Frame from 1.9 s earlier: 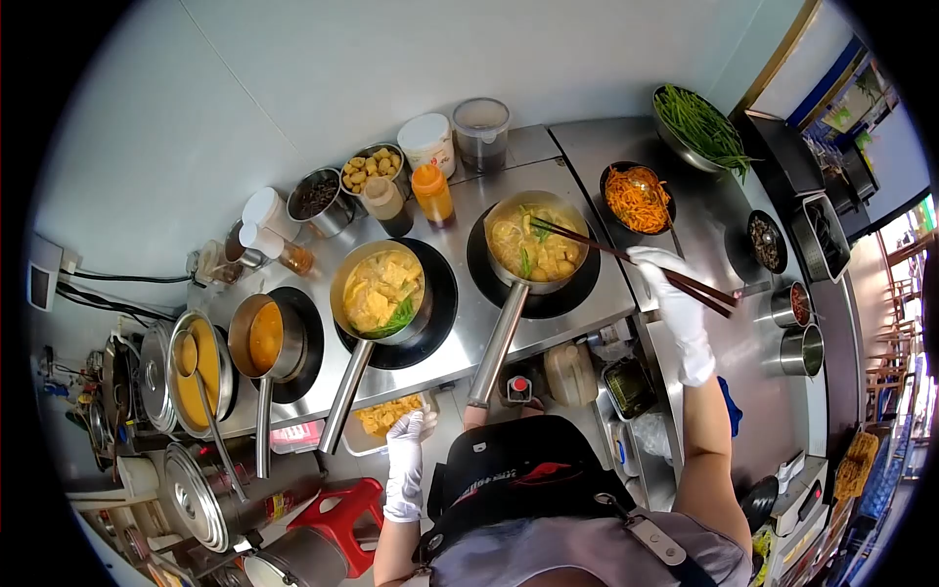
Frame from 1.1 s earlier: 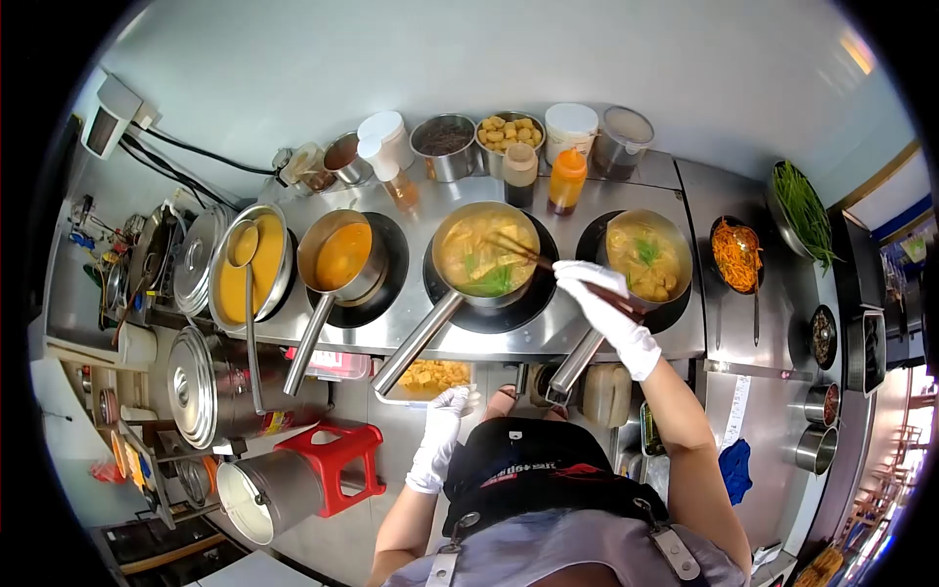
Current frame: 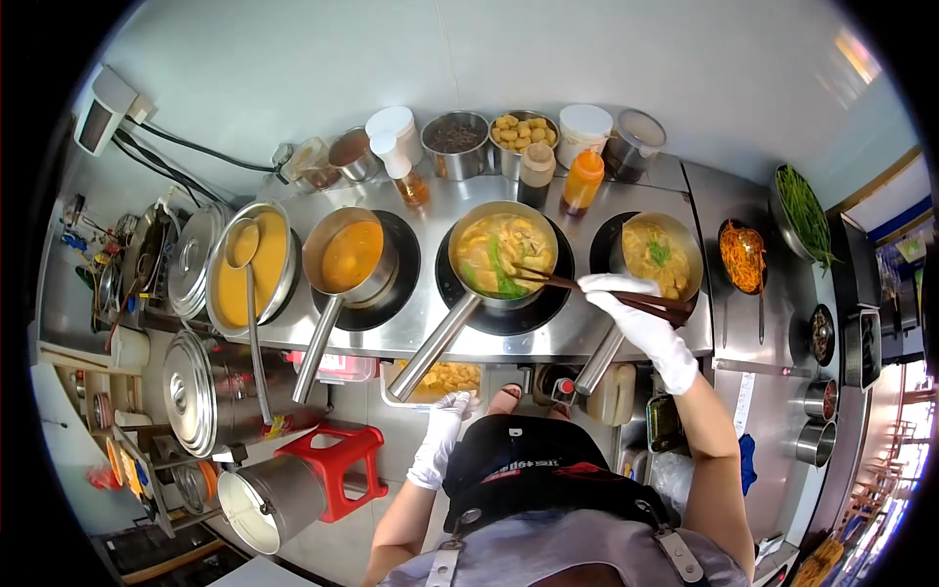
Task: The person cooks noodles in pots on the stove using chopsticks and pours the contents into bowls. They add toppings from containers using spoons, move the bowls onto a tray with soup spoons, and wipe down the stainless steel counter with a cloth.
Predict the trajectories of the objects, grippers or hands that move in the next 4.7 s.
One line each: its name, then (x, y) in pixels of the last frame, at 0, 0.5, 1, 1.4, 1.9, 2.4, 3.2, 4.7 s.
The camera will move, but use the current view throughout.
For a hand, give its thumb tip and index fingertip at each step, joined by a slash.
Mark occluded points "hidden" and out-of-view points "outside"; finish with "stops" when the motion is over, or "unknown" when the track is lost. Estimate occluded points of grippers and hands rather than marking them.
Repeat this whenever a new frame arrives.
pair of long brown chopsticks: (605, 292) (605, 263) (604, 295) (607, 295) (615, 300) (735, 371) (750, 364) (749, 380)
left hand: (465, 391)/(472, 390) (469, 388)/(475, 387) (478, 384)/(485, 386) (477, 389)/(483, 390) (481, 383)/(487, 385) (504, 375)/(507, 377) (504, 357)/(504, 357) (486, 376)/(496, 370)
right hand: (592, 293)/(590, 287) (595, 262)/(594, 254) (600, 298)/(595, 290) (601, 295)/(596, 288) (611, 303)/(609, 294) (738, 358)/(733, 346) (778, 381)/(770, 369) (776, 395)/(767, 384)

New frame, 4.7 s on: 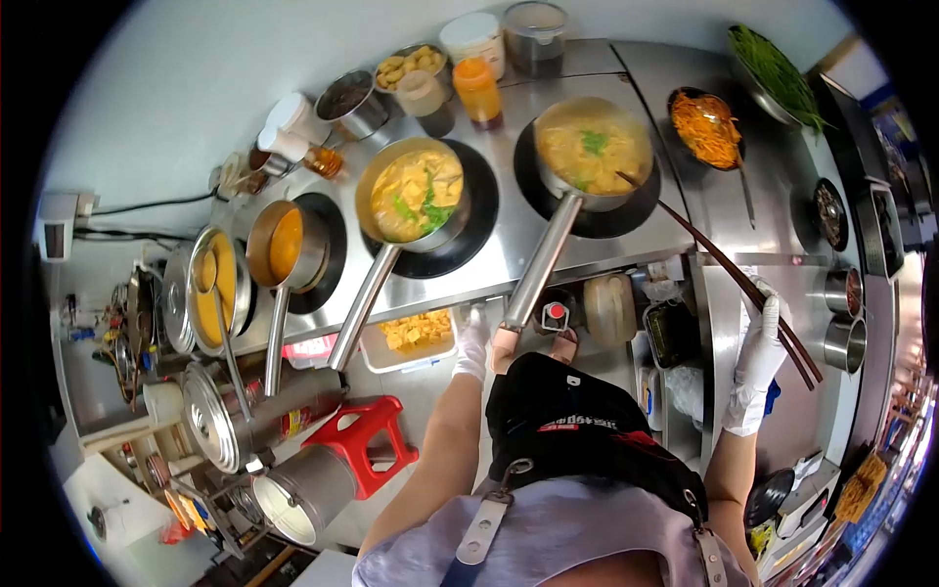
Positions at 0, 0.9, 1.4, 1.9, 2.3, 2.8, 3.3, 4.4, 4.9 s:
pair of long brown chopsticks: (737, 276) (750, 280) (763, 326) (679, 204) (610, 167) stops
blue cloth: (772, 396) (772, 396) (764, 385) (753, 393) stops
white paper order slip: (749, 302) (749, 302) (749, 302) (749, 302) (749, 302) (749, 301) (745, 301) (824, 486) (820, 482)
left hand: (459, 320)/(467, 311) (649, 291)/(639, 296) (760, 392)/(763, 386) (690, 367)/(694, 345) (568, 351)/(566, 335) (595, 367)/(596, 354) (680, 373)/(674, 364) (844, 476)/(843, 475) (824, 483)/(823, 482)
right hand: (774, 295)/(761, 280) (795, 319)/(779, 306) (809, 370)/(794, 352) (699, 245)/(699, 216) (634, 208)/(631, 180) (756, 330)/(762, 331) (754, 330)/(754, 331) (824, 500)/(832, 500) (811, 501)/(812, 499)

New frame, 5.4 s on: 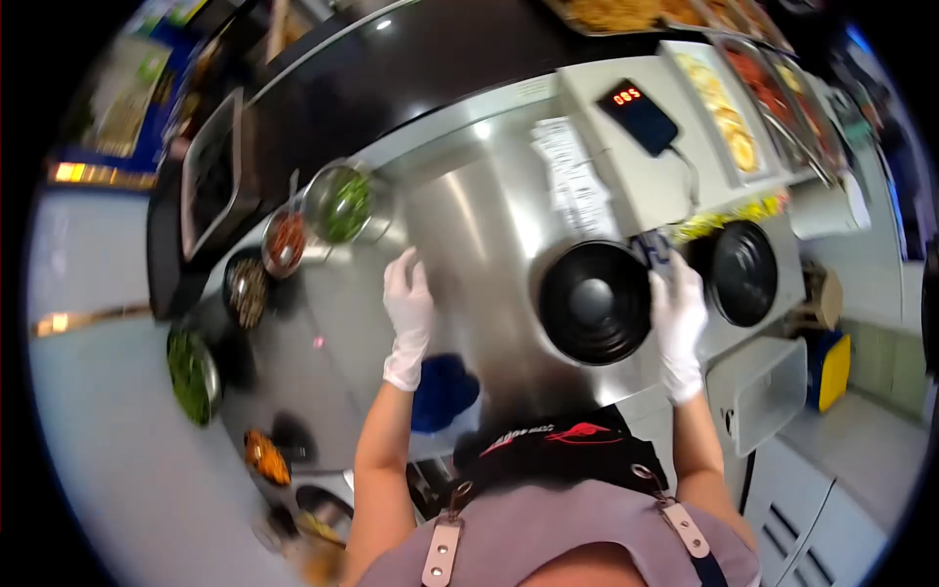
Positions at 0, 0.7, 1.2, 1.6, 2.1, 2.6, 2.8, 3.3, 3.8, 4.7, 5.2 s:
pair of long brown chopsticks: (329, 543) (329, 543) (329, 543) (329, 543) (329, 543) (329, 543) (329, 543) (329, 543) (311, 556) (303, 558) (292, 561)
steel saucepan with long handle: (315, 550) (315, 550) (315, 550) (315, 550) (315, 550) (315, 550) (315, 550) (315, 550) (315, 550) (324, 537) (323, 522)
blue cloth: (443, 392) (409, 398) (416, 392) (426, 394) (426, 394) (426, 394) (426, 394) (426, 394) (426, 394) (426, 394) hidden
black bowl: (594, 302) (438, 319) (387, 324) (388, 324) (363, 326) (351, 350) (351, 351) (351, 351) (351, 351) hidden hidden
black bowl: (744, 273) (744, 273) (744, 273) (741, 268) (718, 305) (466, 332) (445, 359) (445, 359) (445, 359) hidden hidden
left hand: (422, 262)/(415, 251) (338, 389)/(333, 389) (424, 427)/(420, 416) (381, 366)/(402, 373) (366, 366)/(379, 369) (361, 403)/(373, 400) (422, 475)/(429, 467) (445, 575)/(451, 570) outside/(386, 579) outside/(388, 580) outside/(513, 580)
right hand: (651, 272)/(669, 248) (482, 323)/(483, 311) (671, 319)/(656, 330) (753, 303)/(759, 307) (752, 324)/(750, 322) (505, 311)/(505, 306) (483, 295)/(494, 281) (334, 541)/(319, 551) (318, 561)/(310, 565) (300, 565)/(303, 564) (295, 578)/(292, 571)

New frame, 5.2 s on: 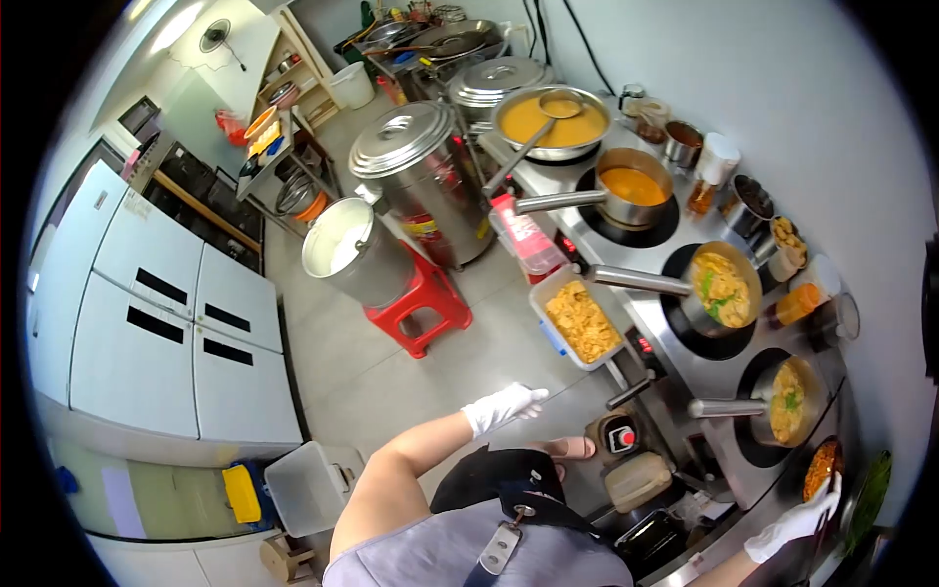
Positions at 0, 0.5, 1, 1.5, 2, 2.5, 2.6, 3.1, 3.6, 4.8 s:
pair of long brown chopsticks: (825, 514) (432, 252) (405, 236) (385, 239) (266, 231) (229, 280) (232, 287) (233, 290) (231, 298) (246, 224)
metal bucket of noodles: (354, 251) (354, 251) (342, 241) (322, 256) (273, 217) (344, 274) (342, 272) (344, 271) (341, 267) (324, 261)
left hand: (550, 388)/(544, 400) (379, 300)/(387, 309) (322, 267)/(323, 278) (299, 285)/(301, 283) (247, 231)/(251, 229) (193, 299)/(195, 291) (196, 303)/(199, 296) (200, 305)/(204, 300) (199, 314)/(202, 308) (225, 227)/(234, 220)
right hand: (837, 488)/(838, 470) (481, 281)/(476, 282) (400, 207)/(399, 210) (379, 224)/(377, 227) (258, 239)/(258, 235) (371, 213)/(369, 216) (369, 211)/(366, 211) (372, 208)/(371, 213) (372, 207)/(372, 212) (308, 230)/(312, 222)

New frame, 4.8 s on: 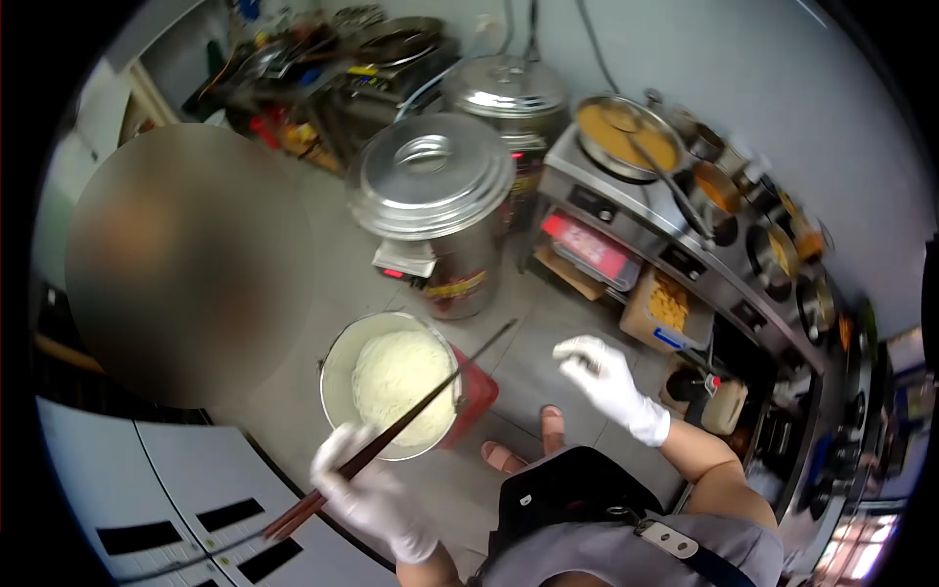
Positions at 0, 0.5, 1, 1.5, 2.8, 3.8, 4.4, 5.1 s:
pair of long brown chopsticks: (389, 434) (797, 419) (864, 431) (878, 387) (878, 454) (836, 508) (822, 535) (809, 552)
steel saucepan with long handle: (816, 305) (816, 305) (816, 305) (816, 308) (856, 409) (838, 469) stops
left hand: (328, 474)/(342, 443) (811, 414)/(818, 393) (822, 322)/(810, 326) (825, 335)/(822, 336) (863, 419)/(859, 418) (850, 464)/(848, 461) (848, 463)/(848, 459) (850, 459)/(852, 454)
right hand: (563, 366)/(559, 349) (785, 412)/(792, 399) (869, 447)/(864, 440) (879, 389)/(879, 385) (876, 451)/(882, 447) (831, 525)/(832, 522) (816, 552)/(818, 549) (805, 569)/(806, 566)

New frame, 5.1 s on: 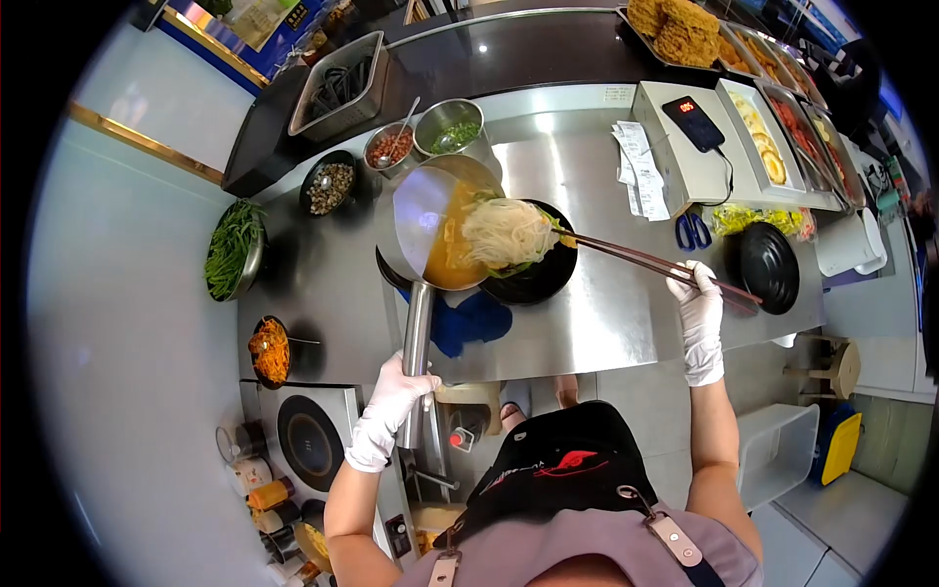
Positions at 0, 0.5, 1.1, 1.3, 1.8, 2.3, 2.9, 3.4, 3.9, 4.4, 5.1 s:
pair of long brown chopsticks: (657, 264) (630, 315) (652, 266) (647, 234) (619, 225) (623, 222) (607, 231) (667, 262) (594, 265) (605, 257) (665, 284)
left hand: (438, 378)/(424, 365) (440, 375)/(424, 362) (442, 374)/(427, 359) (442, 374)/(428, 358) (442, 373)/(429, 359) (443, 371)/(430, 356) (442, 372)/(429, 354) stops
right hand: (700, 263)/(690, 260) (628, 315)/(620, 309) (620, 265)/(617, 251) (625, 230)/(621, 221) (613, 215)/(607, 214) (616, 221)/(608, 215) (592, 228)/(585, 222) (675, 257)/(672, 253) (586, 265)/(576, 253) (598, 260)/(588, 247) (657, 285)/(649, 274)

